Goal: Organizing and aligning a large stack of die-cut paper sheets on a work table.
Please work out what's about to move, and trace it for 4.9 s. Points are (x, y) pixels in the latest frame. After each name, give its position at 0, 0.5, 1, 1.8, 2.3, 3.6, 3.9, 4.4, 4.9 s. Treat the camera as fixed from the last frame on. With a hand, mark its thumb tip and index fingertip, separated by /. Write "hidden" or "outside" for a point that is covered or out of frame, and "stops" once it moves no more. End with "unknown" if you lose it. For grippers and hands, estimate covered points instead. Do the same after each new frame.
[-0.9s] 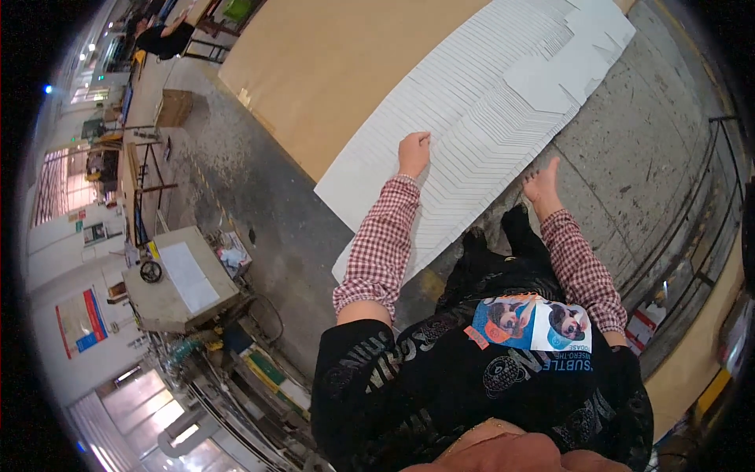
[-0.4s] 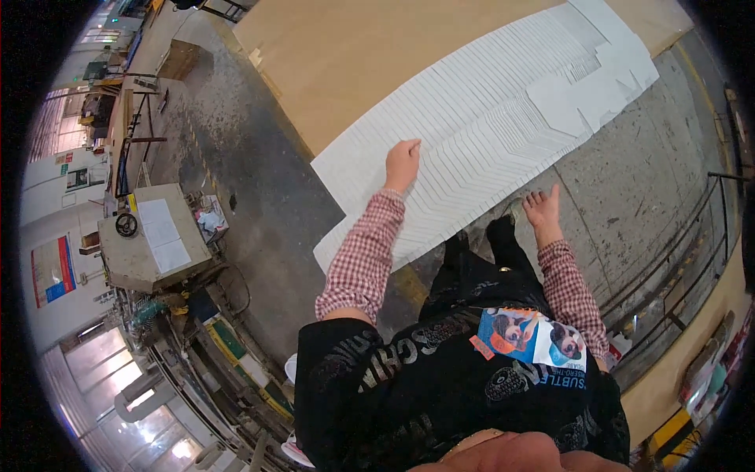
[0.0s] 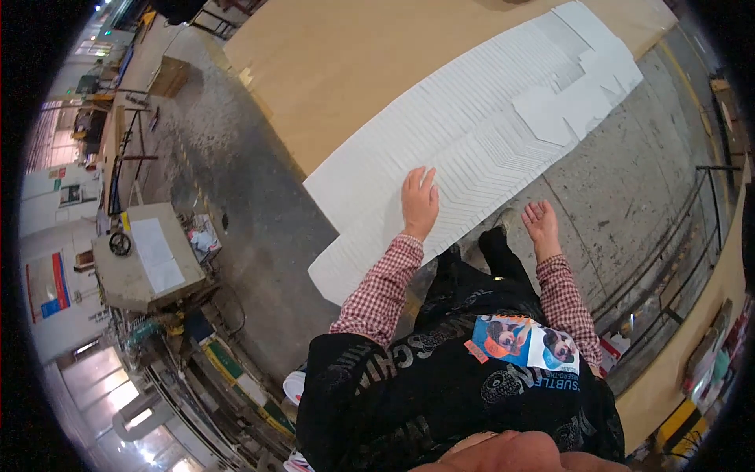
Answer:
stack of white die-cut paper sheets: (525, 127) (525, 127) (521, 133) (525, 140) (522, 144) (544, 126) stops
left hand: (434, 188)/(430, 170) (479, 164)/(478, 162) (480, 168)/(476, 176) (489, 176)/(486, 180) (477, 184)/(475, 191) (546, 153)/(528, 164) (534, 157)/(517, 167) (545, 149)/(527, 156) (544, 153)/(527, 157)
right hand: (546, 200)/(538, 202) (567, 207)/(559, 207) (605, 144)/(600, 143) (595, 94)/(599, 86) (593, 100)/(592, 90) (607, 83)/(600, 73) stops

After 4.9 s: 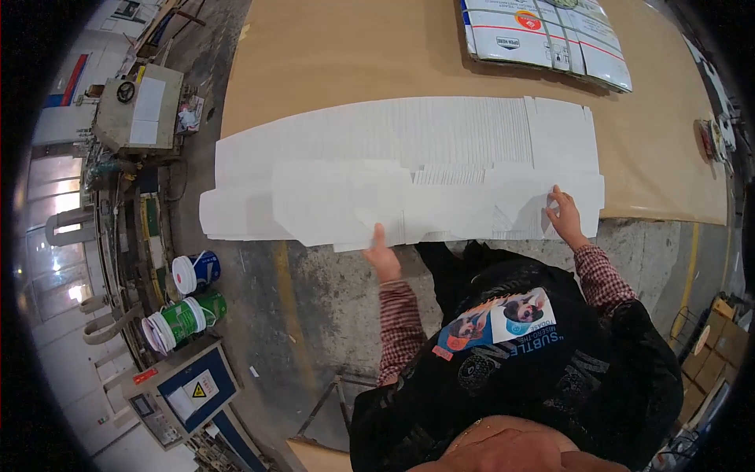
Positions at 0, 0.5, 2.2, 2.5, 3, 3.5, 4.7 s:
stack of white die-cut paper sheets: (413, 204) (416, 201) (416, 201) (419, 201) (416, 203) (416, 203) (416, 182)
left hand: (376, 226)/(366, 219) (371, 222)/(370, 216) (374, 222)/(373, 218) (379, 225)/(373, 220) (370, 226)/(370, 221) (367, 226)/(368, 226) (379, 223)/(394, 221)
right hand: (548, 210)/(551, 196) (552, 210)/(556, 195) (559, 211)/(568, 186) (560, 212)/(571, 185) (562, 211)/(573, 184) (563, 210)/(575, 184) (581, 197)/(587, 181)

